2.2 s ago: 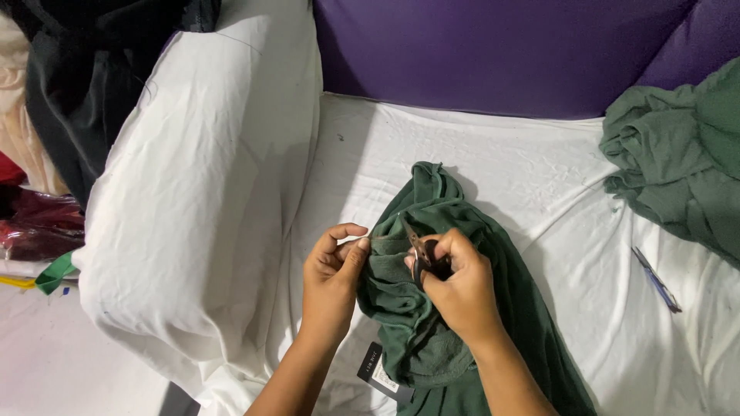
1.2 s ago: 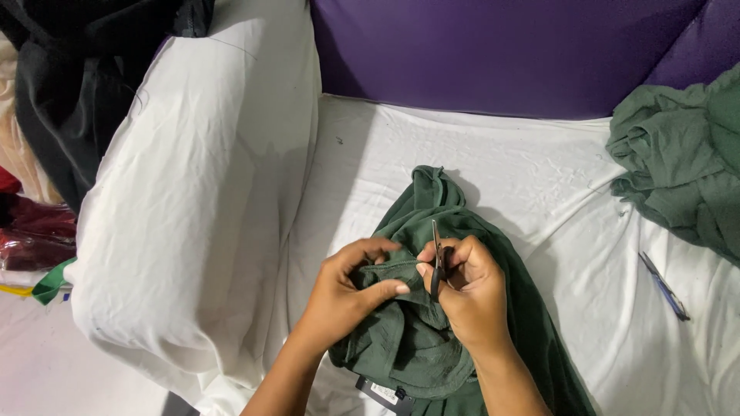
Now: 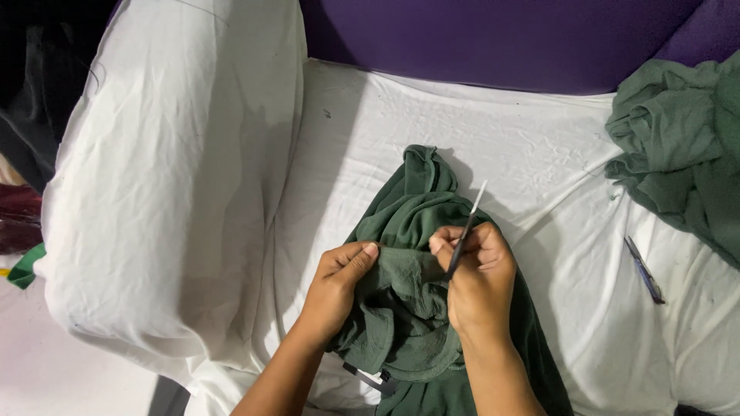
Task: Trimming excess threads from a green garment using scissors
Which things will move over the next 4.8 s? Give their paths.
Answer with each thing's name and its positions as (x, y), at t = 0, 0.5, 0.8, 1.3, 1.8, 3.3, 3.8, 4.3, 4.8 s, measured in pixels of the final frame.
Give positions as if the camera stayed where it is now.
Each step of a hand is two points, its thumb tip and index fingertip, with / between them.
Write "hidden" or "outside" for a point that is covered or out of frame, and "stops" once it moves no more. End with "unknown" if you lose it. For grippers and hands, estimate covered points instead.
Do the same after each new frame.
dark green garment: (435, 300) (418, 296) (414, 291) (415, 296) stops
black-handled scissors: (465, 233) (430, 245) (441, 248) (372, 275) (400, 273) (486, 237) (424, 252) (424, 254) (388, 265)
left hand: (373, 249)/(390, 261) (374, 260)/(397, 253) (374, 255)/(383, 259) (384, 267)/(386, 271) (380, 264)/(391, 261) (378, 250)/(375, 244) (374, 249)/(376, 249) (376, 250)/(377, 249) (378, 257)/(382, 252)
right hand: (430, 236)/(454, 246) (413, 254)/(435, 260) (425, 248)/(450, 260) (386, 259)/(403, 278) (414, 277)/(419, 275) (469, 242)/(489, 255) (415, 256)/(438, 259) (415, 258)/(440, 264) (407, 267)/(413, 274)

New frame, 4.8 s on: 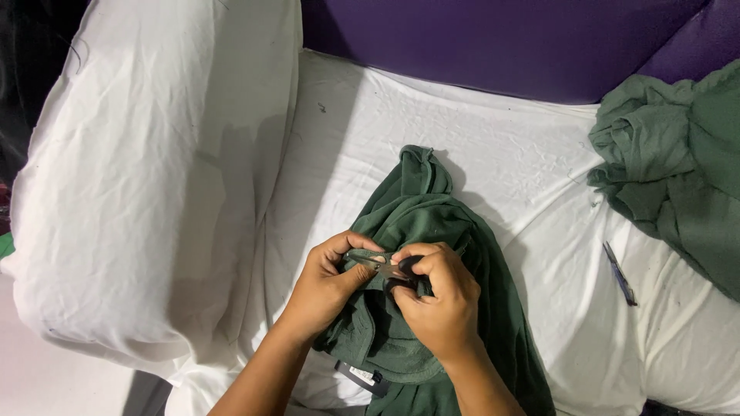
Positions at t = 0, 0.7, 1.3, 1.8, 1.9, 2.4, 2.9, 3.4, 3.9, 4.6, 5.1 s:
black-handled scissors: (391, 269) (423, 264) (493, 256) (450, 257) (452, 256) (459, 272) (429, 263) (456, 254) (444, 270) (456, 250) (447, 277)
left hand: (379, 260)/(383, 255) (380, 257)/(377, 254) (373, 250)/(374, 252) (368, 257)/(385, 265) (369, 255)/(389, 258) (389, 275)/(397, 263) (391, 263)/(398, 273) (399, 276)/(401, 265) (390, 260)/(390, 277) (385, 250)/(384, 264) (392, 261)/(376, 282)
right hand: (408, 271)/(417, 279) (416, 261)/(441, 272) (468, 248)/(493, 266) (428, 265)/(457, 272) (431, 265)/(460, 270) (432, 278)/(468, 284) (412, 273)/(439, 276) (425, 267)/(447, 264) (416, 280)/(435, 272) (424, 264)/(450, 267) (426, 279)/(458, 288)

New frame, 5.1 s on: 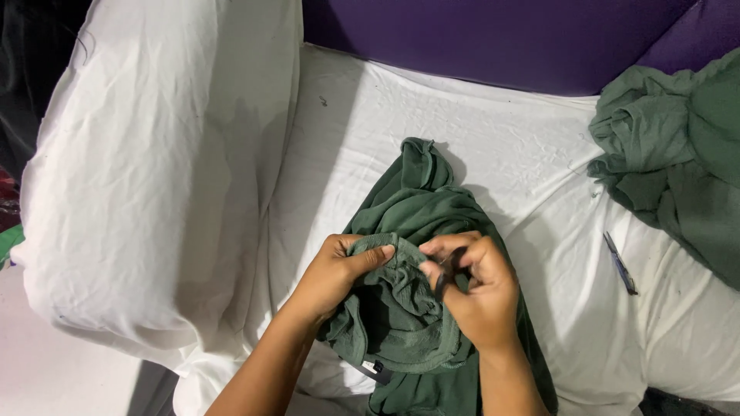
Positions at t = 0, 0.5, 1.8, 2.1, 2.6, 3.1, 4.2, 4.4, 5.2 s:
black-handled scissors: (447, 263) (442, 262) (419, 250) (410, 244) (423, 244) (404, 249) (433, 272) (431, 272) (427, 250)
left hand: (394, 249)/(378, 270) (389, 246)/(381, 268) (398, 263)/(401, 236) (396, 267)/(401, 243) (400, 263)/(402, 242) (403, 262)/(401, 247) (385, 244)/(384, 247) (385, 247)/(383, 248) (375, 236)/(374, 238)
right hand: (427, 265)/(459, 273) (425, 259)/(457, 267) (403, 260)/(433, 261) (411, 258)/(432, 258) (411, 252)/(435, 257) (417, 263)/(429, 257) (453, 298)/(472, 281) (454, 299)/(471, 281) (411, 268)/(445, 260)

